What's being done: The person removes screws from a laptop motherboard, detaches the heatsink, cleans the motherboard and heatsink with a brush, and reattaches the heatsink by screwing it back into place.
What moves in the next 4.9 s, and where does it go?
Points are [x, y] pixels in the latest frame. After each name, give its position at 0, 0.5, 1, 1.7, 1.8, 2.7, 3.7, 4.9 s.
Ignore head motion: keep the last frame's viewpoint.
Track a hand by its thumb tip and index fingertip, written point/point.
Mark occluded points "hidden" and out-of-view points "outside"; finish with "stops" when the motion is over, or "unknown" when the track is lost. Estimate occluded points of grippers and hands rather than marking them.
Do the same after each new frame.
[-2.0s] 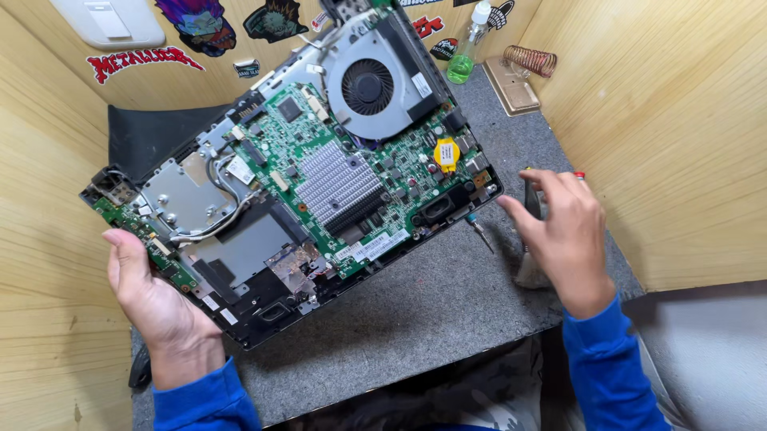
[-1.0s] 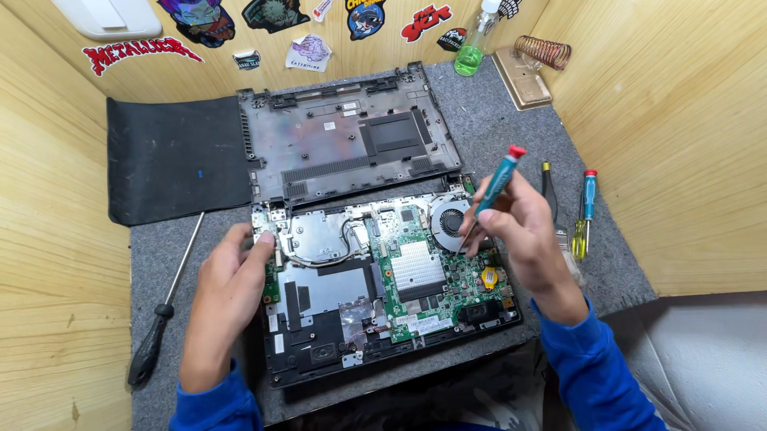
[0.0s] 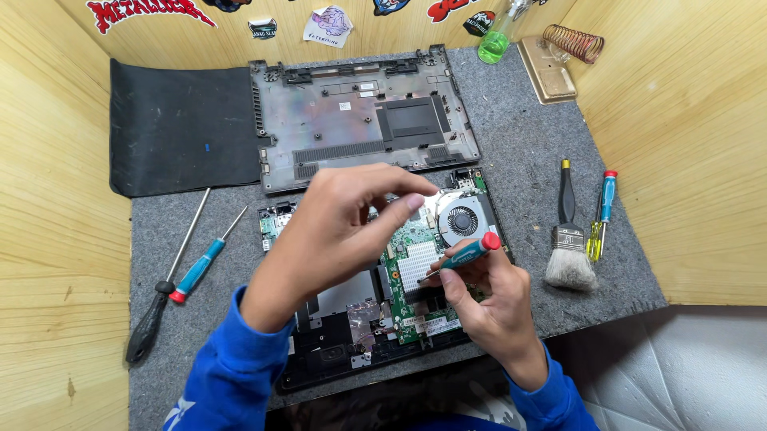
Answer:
teal precision screwdriver with red cap: [459, 259] [461, 257] [440, 249] [435, 253] stops
left hand: [423, 199]/[437, 199] [482, 269]/[508, 237] [447, 254]/[453, 243] [460, 264]/[441, 252] [444, 260]/[463, 236] [451, 270]/[450, 246] [441, 274]/[466, 251] [468, 282]/[439, 261]
right hand: [443, 273]/[449, 259] [445, 279]/[446, 263] [417, 287]/[429, 251] [431, 270]/[431, 267] [435, 273]/[426, 262] [439, 269]/[428, 260] [435, 273]/[419, 261] [439, 269]/[447, 268]

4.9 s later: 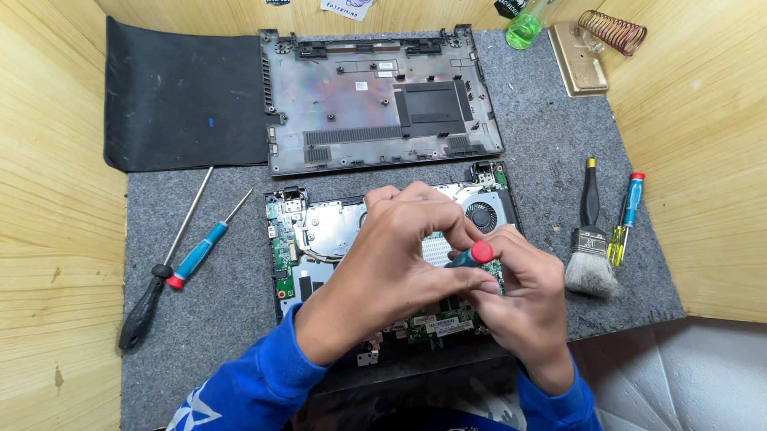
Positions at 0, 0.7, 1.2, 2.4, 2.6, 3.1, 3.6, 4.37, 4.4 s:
teal precision screwdriver with red cap: [464, 259] [469, 265] [457, 256] [476, 253] [489, 248] [516, 238] [510, 241] [500, 236] [502, 235]
left hand: [500, 291]/[468, 264] [459, 275]/[511, 241] [478, 287]/[499, 230] [491, 304]/[481, 248] [444, 341]/[448, 226] [424, 294]/[444, 241] [423, 290]/[440, 247] [518, 257]/[522, 216] [512, 254]/[534, 207]
right hand: [460, 270]/[471, 270] [451, 278]/[438, 268] [455, 268]/[441, 258] [458, 263]/[461, 265] [472, 261]/[473, 230] [494, 244]/[502, 222] [489, 248]/[494, 226] [497, 246]/[488, 236] [500, 243]/[487, 230]

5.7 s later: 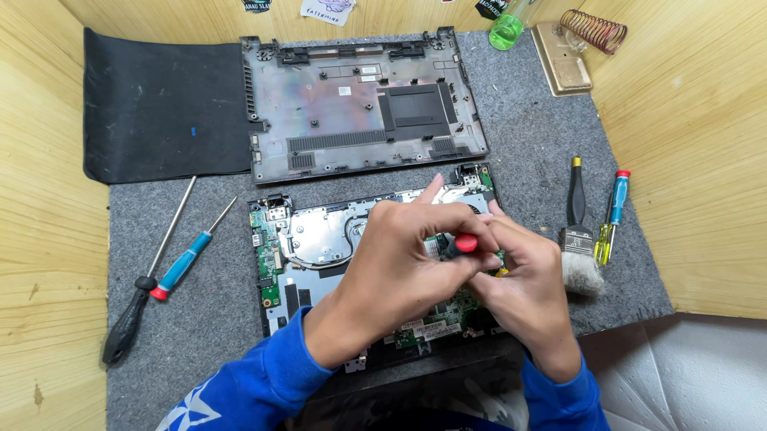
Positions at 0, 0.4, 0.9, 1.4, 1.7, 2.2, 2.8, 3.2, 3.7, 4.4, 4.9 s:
teal precision screwdriver with red cap: [459, 244] [471, 238] [483, 239] [474, 240] [472, 241] [478, 228] [507, 221] [523, 279] [521, 282] [502, 293] [512, 289]
left hand: [476, 253]/[493, 253] [472, 253]/[502, 232] [470, 244]/[509, 228] [505, 261]/[488, 238] [498, 258]/[501, 233] [476, 245]/[515, 202] [467, 297]/[477, 186] [414, 299]/[461, 225] [409, 296]/[448, 244] [428, 304]/[458, 247] [508, 311]/[559, 272]
right hand: [464, 261]/[459, 251] [465, 251]/[448, 232] [460, 253]/[447, 237] [465, 256]/[477, 249] [463, 253]/[456, 244] [462, 246]/[447, 231] [488, 237]/[486, 213] [500, 289]/[503, 270] [497, 291]/[499, 272] [485, 295]/[484, 286] [495, 301]/[503, 296]

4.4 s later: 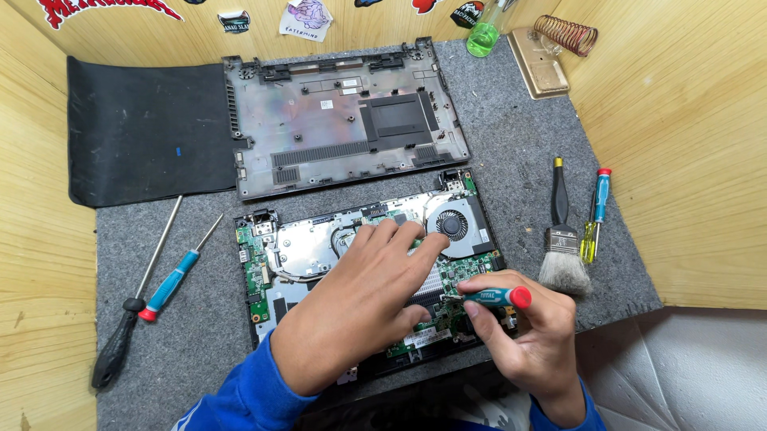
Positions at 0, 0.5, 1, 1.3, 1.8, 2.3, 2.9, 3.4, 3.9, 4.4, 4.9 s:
teal precision screwdriver with red cap: [485, 297] [496, 291] [476, 287] [469, 286] [475, 281] [462, 294] [480, 292] [468, 280] [482, 267] [496, 260] [519, 261]
left hand: [414, 311]/[440, 253] [486, 314]/[532, 274] [493, 300]/[504, 279] [509, 301]/[466, 288] [483, 300]/[492, 273] [480, 322]/[520, 273] [484, 304]/[516, 265] [489, 308]/[507, 255] [468, 342]/[467, 222] [421, 314]/[442, 234] [420, 308]/[438, 246]
right hand: [469, 300]/[467, 291] [480, 304]/[488, 299] [480, 295]/[469, 280] [469, 303]/[469, 285] [464, 293]/[457, 271] [464, 298]/[438, 277] [460, 299]/[453, 293] [464, 294]/[457, 278] [463, 282]/[458, 259] [475, 277]/[475, 249] [494, 271]/[497, 251]

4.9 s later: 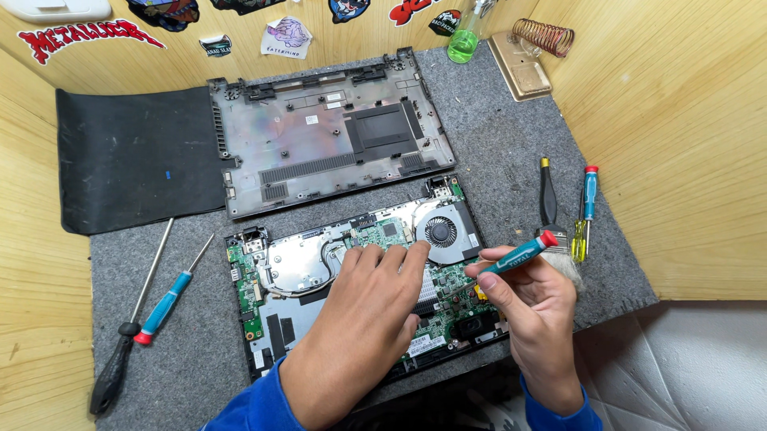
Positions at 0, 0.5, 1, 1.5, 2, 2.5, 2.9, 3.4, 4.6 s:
teal precision screwdriver with red cap: [506, 263] [501, 271] [495, 295] [521, 272] [530, 270] [526, 267] [527, 265] [514, 260] [524, 268]
silver finned heatsink: [418, 289] [418, 289] [418, 289] [420, 273] [421, 272] [420, 270] [422, 268] [421, 266] [421, 261]
left hand: [411, 316]/[424, 253] [410, 317]/[422, 266] [408, 315]/[421, 267] [422, 311]/[443, 275] [423, 307]/[440, 267] [424, 309]/[436, 270] [414, 306]/[435, 269] [414, 306]/[436, 274] [413, 293]/[430, 267]
right hand: [481, 275]/[484, 254] [479, 284]/[481, 261] [474, 307]/[467, 279] [494, 283]/[504, 261] [508, 276]/[515, 261] [504, 275]/[509, 258] [503, 272]/[512, 261] [496, 264]/[505, 254] [506, 257]/[511, 268]

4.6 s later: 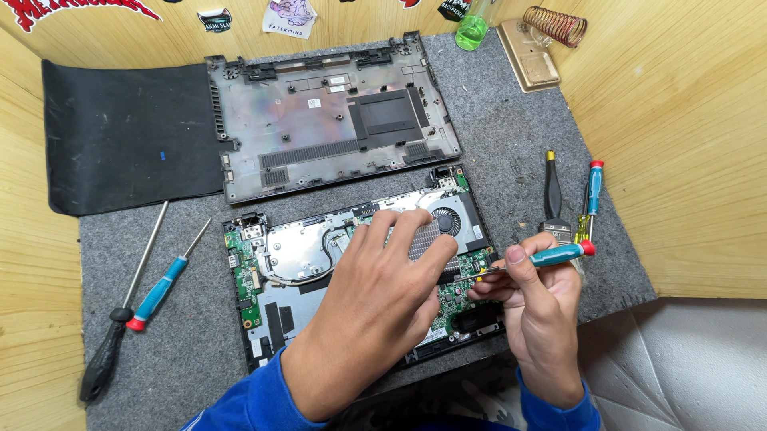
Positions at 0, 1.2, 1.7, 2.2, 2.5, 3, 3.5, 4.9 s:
teal precision screwdriver with red cap: [530, 261] [542, 267] [542, 273] [542, 277] [540, 281] [541, 286] [540, 292] [539, 298]
silver finned heatsink: [428, 251] [429, 252] [426, 255] [426, 257] [425, 262] [425, 269] stops
left hand: [418, 284]/[438, 257] [432, 293]/[437, 256] [430, 296]/[436, 260] [432, 298]/[433, 259] [431, 297]/[434, 255] [435, 304]/[430, 264] [431, 301]/[426, 265] [431, 306]/[423, 268]
right hand: [512, 249]/[516, 260] [532, 256]/[538, 260] [523, 263]/[540, 264] [521, 269]/[541, 267] [517, 276]/[539, 272] [518, 282]/[538, 275] [517, 292]/[535, 283] [511, 298]/[534, 292]

